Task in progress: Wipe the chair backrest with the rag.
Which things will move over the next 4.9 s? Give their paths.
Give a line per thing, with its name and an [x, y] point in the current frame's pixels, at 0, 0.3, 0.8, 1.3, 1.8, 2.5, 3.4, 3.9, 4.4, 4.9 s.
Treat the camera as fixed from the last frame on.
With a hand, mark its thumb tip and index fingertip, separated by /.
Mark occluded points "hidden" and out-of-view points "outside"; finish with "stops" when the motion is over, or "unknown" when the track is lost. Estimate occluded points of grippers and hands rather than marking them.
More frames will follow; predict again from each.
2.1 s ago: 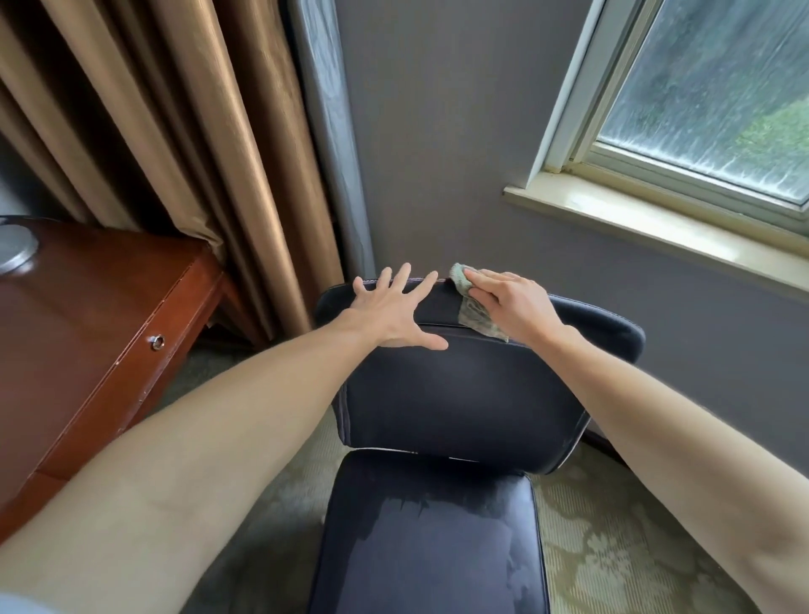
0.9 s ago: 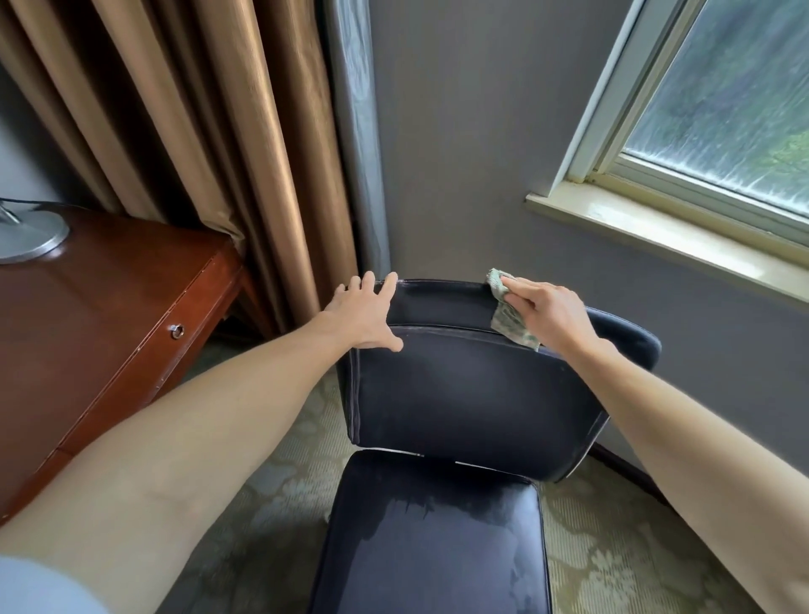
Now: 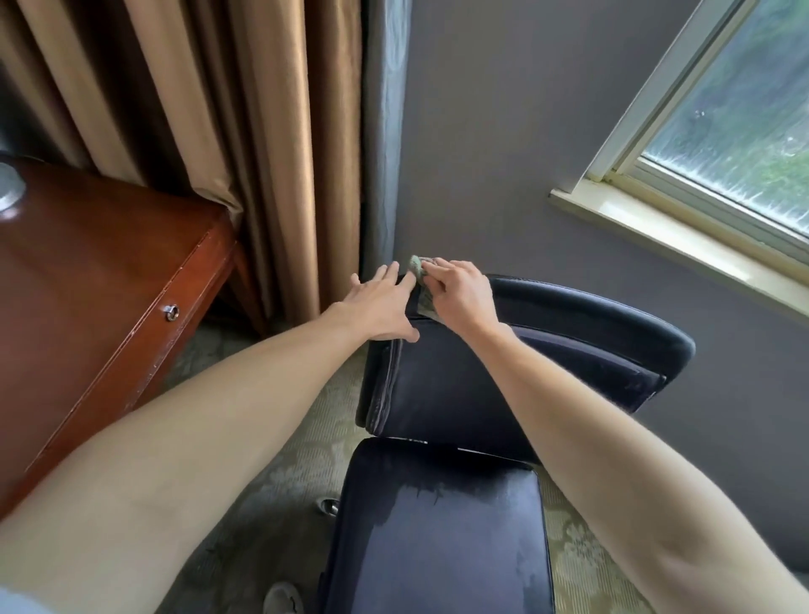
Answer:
green rag: [423, 286] [474, 297] [448, 295] [482, 302] [433, 299] [404, 302] [409, 285] [419, 289] [462, 298] [431, 321]
black leather swivel chair: [468, 433] [466, 430] [472, 437] [487, 441] [481, 441] [466, 438] [477, 443] [479, 446] [486, 444] [487, 440]
left hand: [413, 333]/[410, 267] [413, 331]/[416, 268] [410, 332]/[411, 265] [489, 291]/[488, 261] [435, 279]/[441, 258] [395, 292]/[395, 263] [437, 309]/[436, 286] [393, 320]/[376, 256] [428, 356]/[427, 255] [422, 365]/[420, 264]
right hand: [436, 281]/[426, 272] [475, 279]/[469, 264] [451, 283]/[448, 252] [508, 293]/[509, 270] [490, 297]/[493, 274] [466, 286]/[457, 274] [478, 284]/[465, 265] [412, 314]/[410, 272] [487, 326]/[462, 290] [443, 354]/[427, 321]

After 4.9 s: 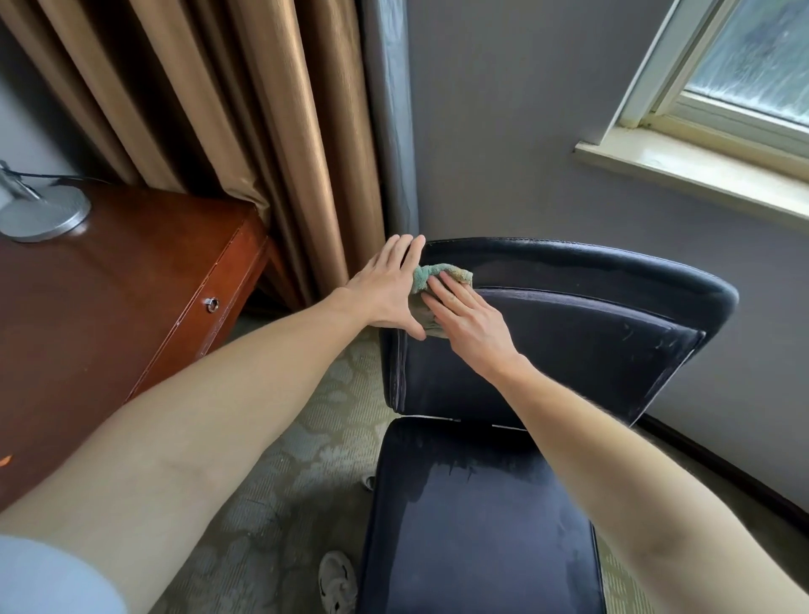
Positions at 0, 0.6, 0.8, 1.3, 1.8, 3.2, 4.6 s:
green rag: [436, 291] [440, 298] [440, 305] [498, 305] [523, 307] [538, 309] [614, 318]
black leather swivel chair: [496, 409] [500, 410] [499, 411] [508, 416] [515, 415] [534, 423] [557, 424]
left hand: [426, 336]/[418, 233] [429, 336]/[419, 234] [428, 337]/[419, 234] [439, 333]/[429, 229] [460, 330]/[443, 231] [509, 326]/[483, 234] [589, 334]/[575, 234]
right hand: [452, 325]/[430, 292] [460, 336]/[432, 300] [467, 338]/[438, 303] [527, 342]/[494, 303] [555, 339]/[523, 305] [541, 336]/[531, 312] [597, 335]/[603, 313]

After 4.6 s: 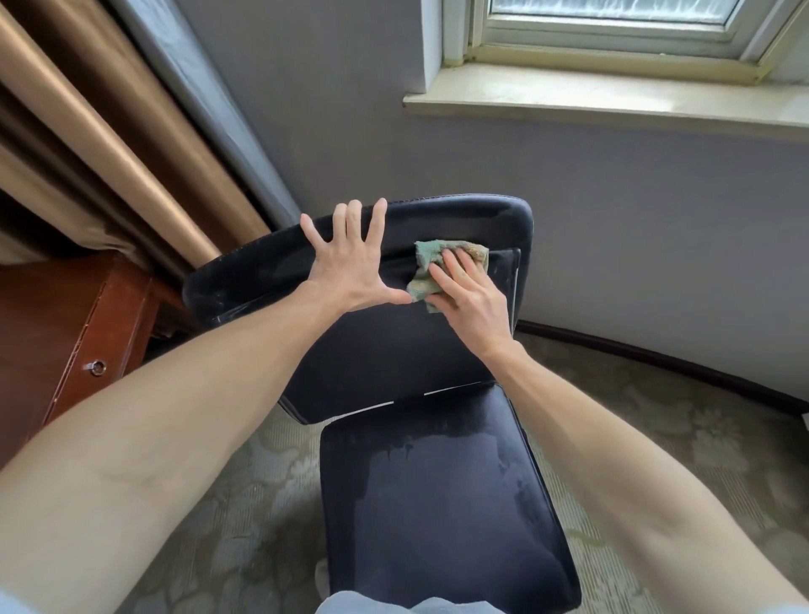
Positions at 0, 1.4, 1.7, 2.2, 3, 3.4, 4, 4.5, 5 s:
green rag: [445, 268] [482, 266] [461, 262] [476, 213] [459, 215] [509, 224] [627, 268] [676, 309] [675, 287]
black leather swivel chair: [408, 390] [411, 387] [410, 384] [409, 385] [368, 377] [396, 382] [529, 396] [574, 419] [566, 410]
left hand: [418, 293]/[374, 197] [413, 297]/[380, 197] [414, 293]/[377, 197] [412, 294]/[371, 199] [405, 282]/[363, 198] [438, 276]/[410, 194] [592, 288]/[584, 206] [669, 330]/[694, 252] [655, 321]/[662, 247]
right hand: [434, 290]/[436, 266] [473, 276]/[470, 257] [463, 269]/[454, 255] [468, 218]/[466, 197] [454, 208]/[454, 191] [500, 218]/[504, 199] [637, 268]/[627, 246] [675, 325]/[688, 295] [672, 299]/[678, 277]

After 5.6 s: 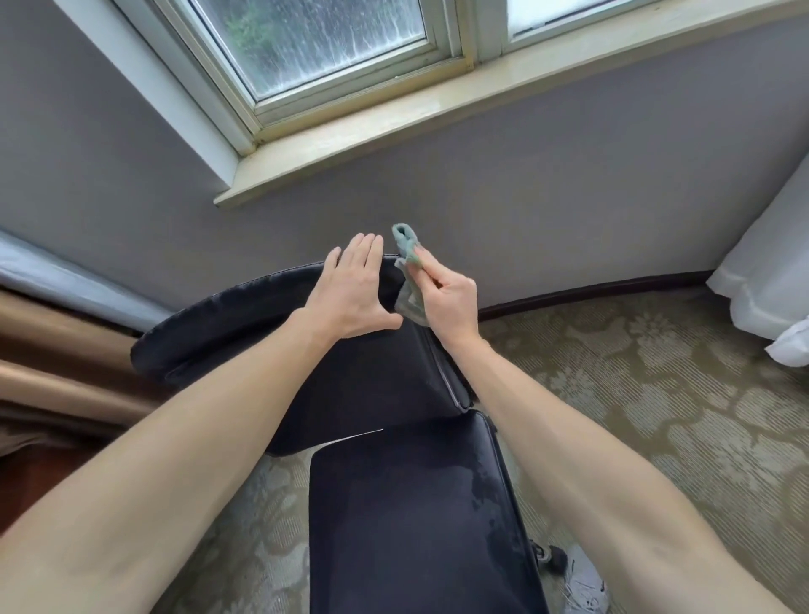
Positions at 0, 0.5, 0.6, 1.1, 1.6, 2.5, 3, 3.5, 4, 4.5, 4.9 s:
green rag: [408, 272] [447, 337] [451, 350] [432, 329] [463, 324] [469, 346] [469, 364] [455, 348] [471, 369] stops
black leather swivel chair: [374, 410] [380, 411] [386, 410] [408, 395] [428, 386] [430, 395] [424, 395] [427, 395] [424, 394] stops
left hand: [399, 312]/[375, 234] [446, 290]/[413, 236] [456, 283]/[419, 238] [418, 280]/[395, 275] [461, 288]/[436, 258] [466, 294]/[433, 262] [451, 334]/[432, 329] [450, 329]/[428, 328] [459, 344]/[439, 342] stops
right hand: [408, 265]/[410, 248] [447, 322]/[448, 313] [449, 337]/[449, 329] [434, 323]/[432, 312] [469, 326]/[464, 316] [478, 331]/[466, 325] [476, 361]/[471, 357] [461, 350]/[448, 351] [474, 364]/[464, 366] [474, 372]/[465, 379] [478, 376]/[472, 385]

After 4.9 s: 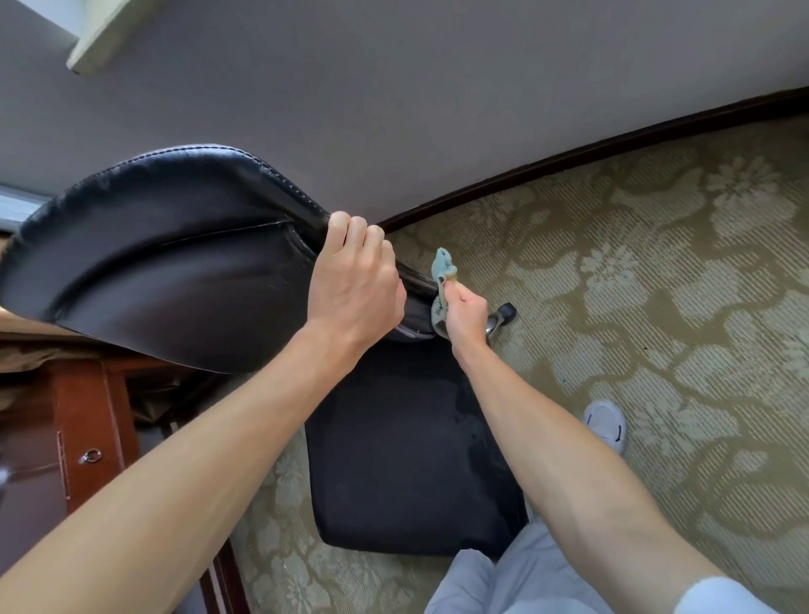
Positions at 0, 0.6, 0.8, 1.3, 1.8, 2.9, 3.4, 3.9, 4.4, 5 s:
green rag: [441, 286] [402, 280] [376, 257] [298, 205] [332, 259] [375, 293] [377, 286] [365, 272] [391, 304] [417, 315]
black leather swivel chair: [336, 329] [279, 354] [263, 361] [231, 375] [231, 381] [250, 373] [252, 366] [252, 366] [252, 370] [311, 342]
left hand: [388, 269]/[360, 262] [295, 201]/[231, 101] [275, 196]/[199, 107] [200, 190]/[156, 125] [251, 226]/[155, 131] [305, 230]/[201, 122] [311, 226]/[192, 123] [310, 228]/[191, 121] [312, 231]/[198, 125] [380, 293]/[370, 233]
right hand: [446, 288]/[435, 303] [404, 287]/[408, 275] [375, 269]/[386, 250] [292, 253]/[281, 219] [322, 289]/[323, 261] [365, 314]/[370, 293] [359, 303]/[374, 284] [348, 292]/[360, 270] [375, 320]/[383, 299] [399, 330]/[411, 313]

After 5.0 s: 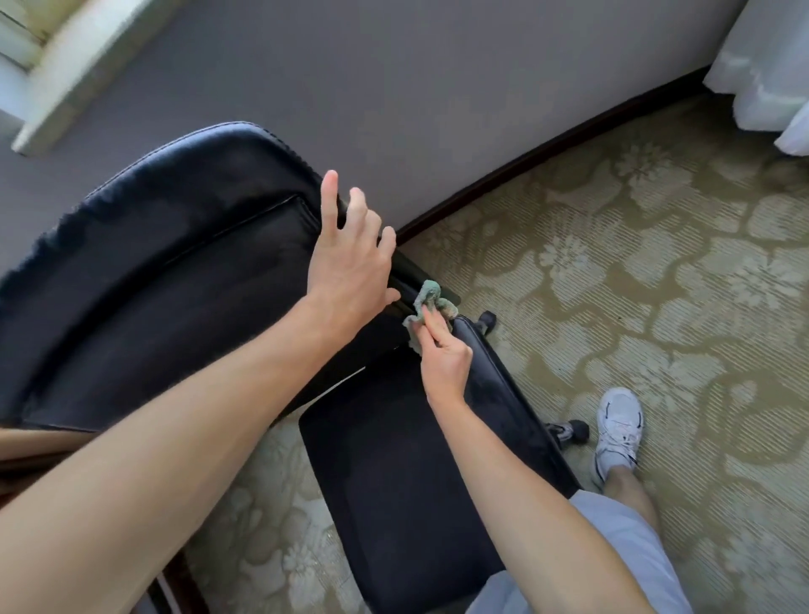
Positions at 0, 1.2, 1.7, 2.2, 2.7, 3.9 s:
green rag: [429, 309] [427, 310] [420, 293] [412, 288] [376, 277] [453, 281]
black leather swivel chair: [336, 352] [340, 346] [342, 346] [326, 351] [321, 354] [361, 332]
left hand: [395, 285]/[373, 229] [387, 293]/[358, 245] [389, 300]/[354, 255] [350, 279]/[321, 236] [347, 276]/[323, 241] [427, 302]/[410, 265]
right hand: [415, 327]/[422, 309] [419, 316]/[426, 308] [407, 289]/[407, 297] [401, 291]/[405, 286] [368, 291]/[368, 274] [445, 281]/[447, 276]

